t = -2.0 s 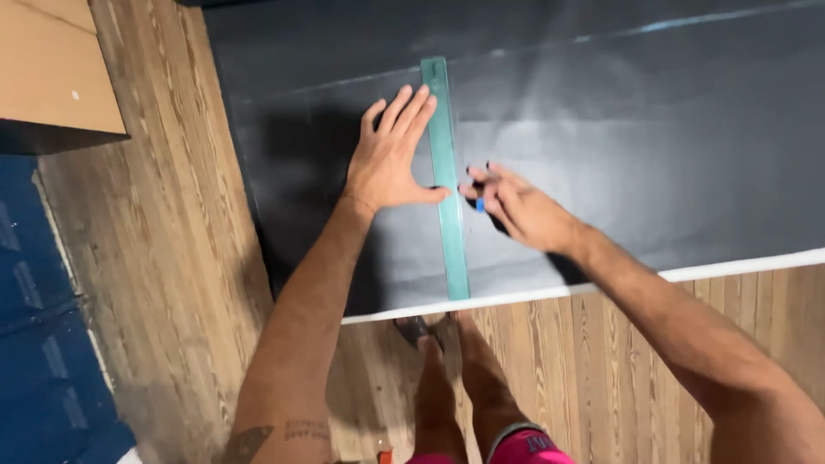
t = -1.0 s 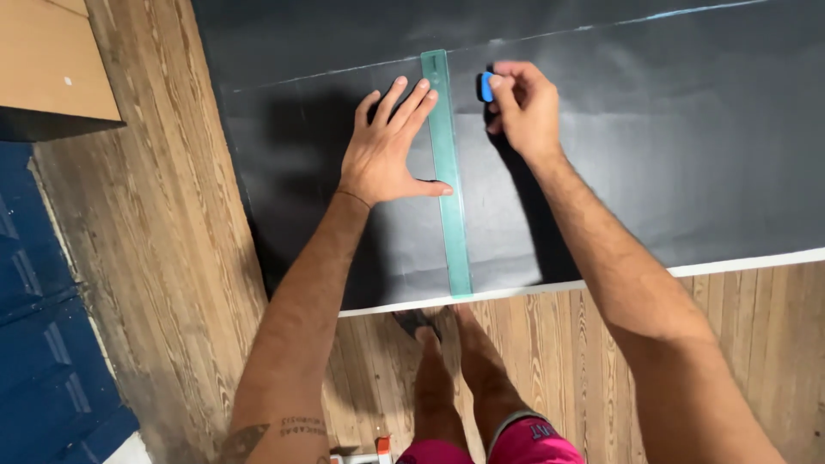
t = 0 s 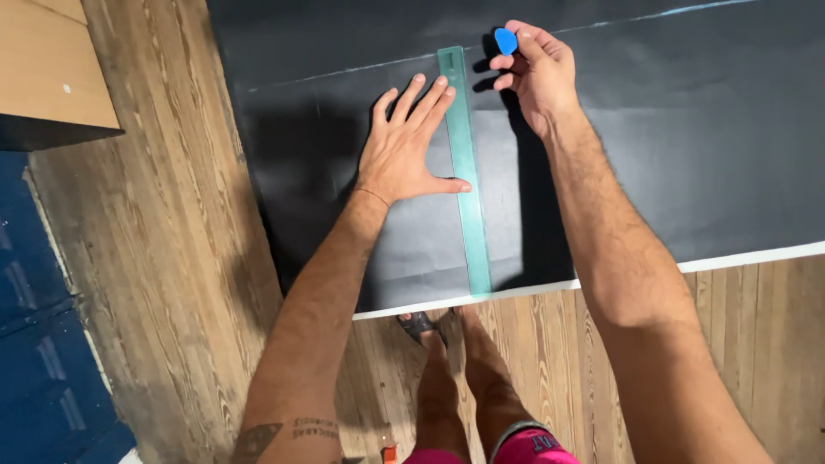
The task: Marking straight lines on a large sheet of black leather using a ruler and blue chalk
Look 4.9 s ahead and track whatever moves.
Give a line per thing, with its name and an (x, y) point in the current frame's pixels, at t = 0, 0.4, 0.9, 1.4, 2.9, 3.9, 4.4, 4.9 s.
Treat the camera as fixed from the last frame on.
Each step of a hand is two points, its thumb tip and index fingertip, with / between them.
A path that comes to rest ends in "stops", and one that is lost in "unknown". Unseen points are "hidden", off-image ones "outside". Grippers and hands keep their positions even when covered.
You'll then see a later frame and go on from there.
blue tailor's chalk: (505, 41) (488, 65) (473, 57) (467, 54) hidden (519, 326) (529, 252) (492, 271)
right hand: (519, 32)/(508, 30) (489, 66)/(497, 45) (481, 48)/(477, 47) (471, 50)/(468, 45) (483, 186)/(490, 195) (520, 332)/(516, 316) (529, 260)/(529, 242) (495, 284)/(494, 268)

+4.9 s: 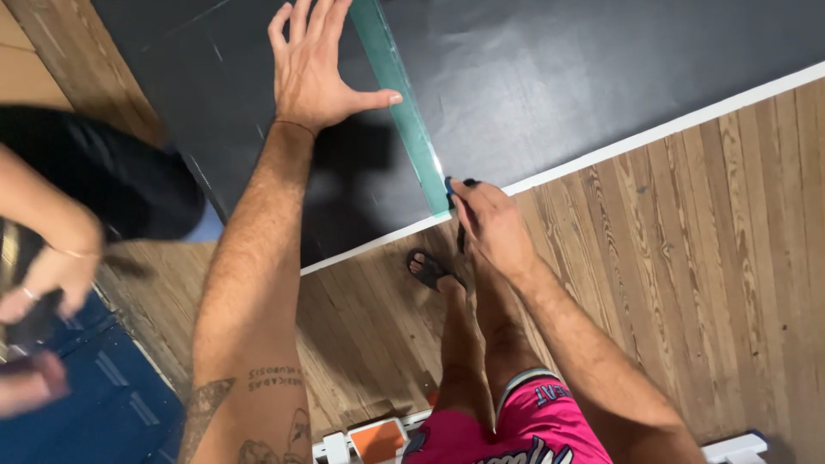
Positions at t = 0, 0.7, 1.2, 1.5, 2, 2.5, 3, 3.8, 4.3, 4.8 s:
green translucent ruler: (397, 97) (397, 98) (387, 100) (352, 163) (374, 179) (608, 124) (603, 50) (590, 98) (580, 106) (586, 49)
blue tailor's chalk: (449, 187) (480, 258) (503, 310) (595, 334) (782, 345) outside (712, 33) (679, 71) (716, 10) outside
left hand: (404, 103)/outside (405, 103)/outside (393, 118)/(345, 2) (365, 181)/(316, 138) (422, 253)/(427, 271) (701, 226)/(677, 228) (734, 226)/(692, 183) (595, 192)/(559, 135) (599, 161)/(563, 123) (598, 164)/(560, 133)
right hand: (455, 200)/(450, 183) (451, 189)/(447, 172) (512, 324)/(504, 304) (606, 349)/(594, 327) (797, 352)/(785, 339) outside (725, 47)/(715, 35) (677, 65)/(673, 68) unknown

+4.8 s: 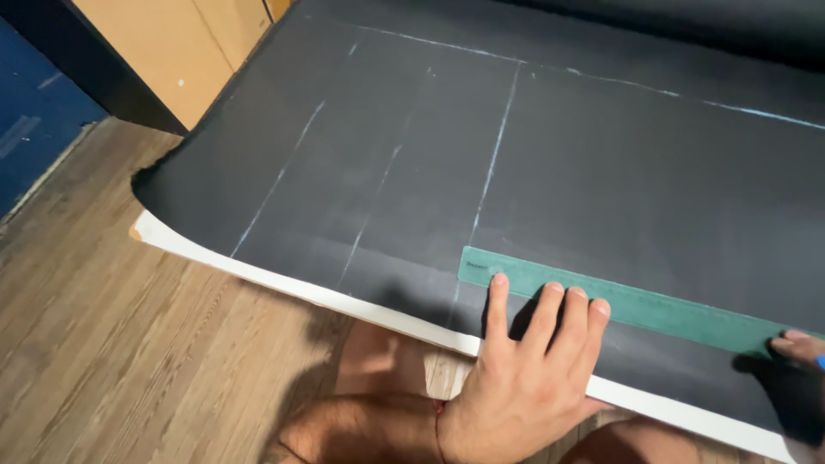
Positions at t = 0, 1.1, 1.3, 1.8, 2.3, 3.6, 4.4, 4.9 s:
green translucent ruler: (634, 308) (644, 313) (638, 308) (630, 303) (629, 308) (618, 386) (644, 396) (643, 395)
blue tailor's chalk: (820, 362) (651, 266) (596, 248) (591, 272) (586, 261) (650, 227) (605, 293) (580, 343)
left hand: (628, 409)/(597, 301) (567, 335)/(593, 307) (571, 337)/(592, 305) (581, 319)/(594, 303) (581, 315)/(596, 306) (587, 376)/(583, 381) (608, 414)/(578, 381) (566, 381)/(583, 380)
right hand: (747, 362)/(780, 339) (699, 285)/(671, 259) (609, 253)/(592, 249) (609, 259)/(582, 272) (612, 248)/(581, 253) (653, 232)/(636, 228) (617, 292)/(588, 290) (594, 327)/(566, 340)

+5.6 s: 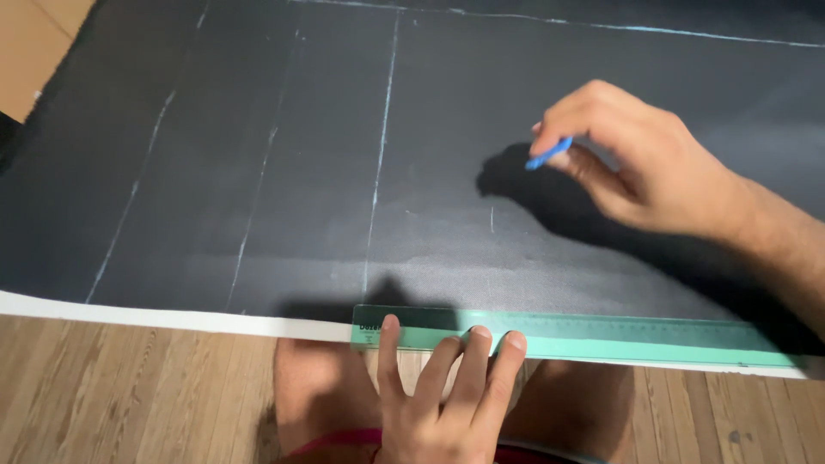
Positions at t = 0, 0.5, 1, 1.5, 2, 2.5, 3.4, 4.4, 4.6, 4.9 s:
green translucent ruler: (577, 338) (582, 243) (552, 116) (548, 113) (539, 89) (520, 114) (517, 121) (545, 38) stops
blue tailor's chalk: (549, 153) (658, 156) (611, 157) (625, 142) (670, 107) (475, 74) (489, 64) (586, 65) stops
left hand: (498, 336)/(513, 342) (540, 382)/(504, 235) (532, 250)/(483, 130) (527, 244)/(477, 121) (524, 242)/(481, 105) (511, 255)/(479, 126) (503, 273)/(484, 127) (541, 138)/(481, 45) (541, 140)/(478, 44) (540, 145)/(481, 46)
right hand: (554, 154)/(538, 152) (652, 148)/(637, 143) (616, 168)/(595, 163) (633, 148)/(612, 145) (670, 116)/(663, 102) (480, 71)/(468, 83) (493, 58)/(481, 70) (591, 70)/(572, 65) (590, 78)/(572, 72) (595, 72)/(575, 67)

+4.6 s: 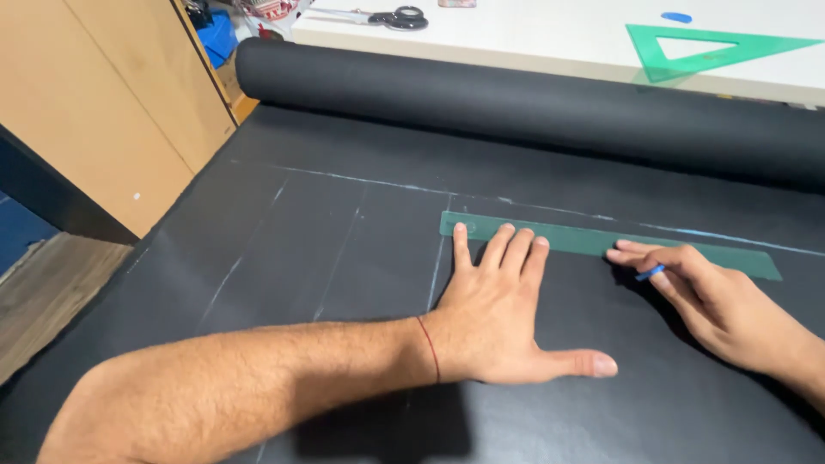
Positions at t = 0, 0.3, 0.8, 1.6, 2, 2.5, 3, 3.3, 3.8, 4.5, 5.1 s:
green translucent ruler: (608, 245) (608, 245) (602, 246) (599, 244) (599, 247) (602, 248) (589, 310) (500, 359) (507, 381) stops
blue tailor's chalk: (651, 272) (653, 270) (653, 274) (545, 213) (545, 219) (570, 170) (684, 352) (673, 344) (701, 318) (606, 246) (549, 206)
left hand: (612, 369)/(538, 238) (610, 368)/(541, 239) (596, 377)/(538, 244) (598, 386)/(539, 242) (597, 389)/(538, 244) (598, 388)/(539, 246) (564, 288)/(508, 252) (510, 323)/(519, 220) (516, 341)/(524, 229) (509, 357)/(524, 230) (505, 347)/(524, 220)
right hand: (656, 280)/(635, 269) (661, 277)/(638, 266) (661, 283)/(636, 272) (550, 210)/(538, 213) (549, 219)/(536, 223) (576, 167)/(563, 171) (697, 363)/(659, 342) (686, 354)/(663, 342) (693, 320)/(689, 292) (605, 256)/(600, 226) (545, 206)/(542, 200)

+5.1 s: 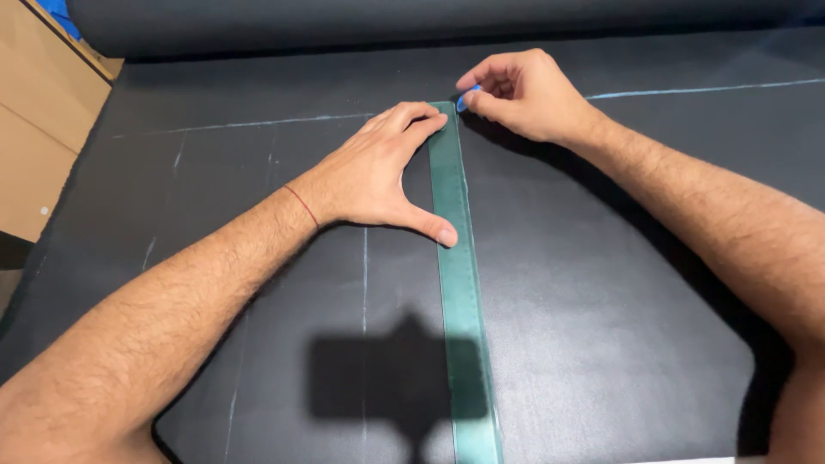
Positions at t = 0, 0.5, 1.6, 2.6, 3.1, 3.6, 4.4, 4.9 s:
blue tailor's chalk: (468, 98) (458, 101) hidden (468, 144) (460, 146) (462, 169) (494, 183) (465, 218)
right hand: (464, 99)/(460, 94) (458, 99)/(453, 90) (458, 99)/(452, 97) (473, 151)/(461, 135) (464, 150)/(457, 140) (469, 171)/(460, 158) (499, 186)/(491, 175) (472, 224)/(461, 210)

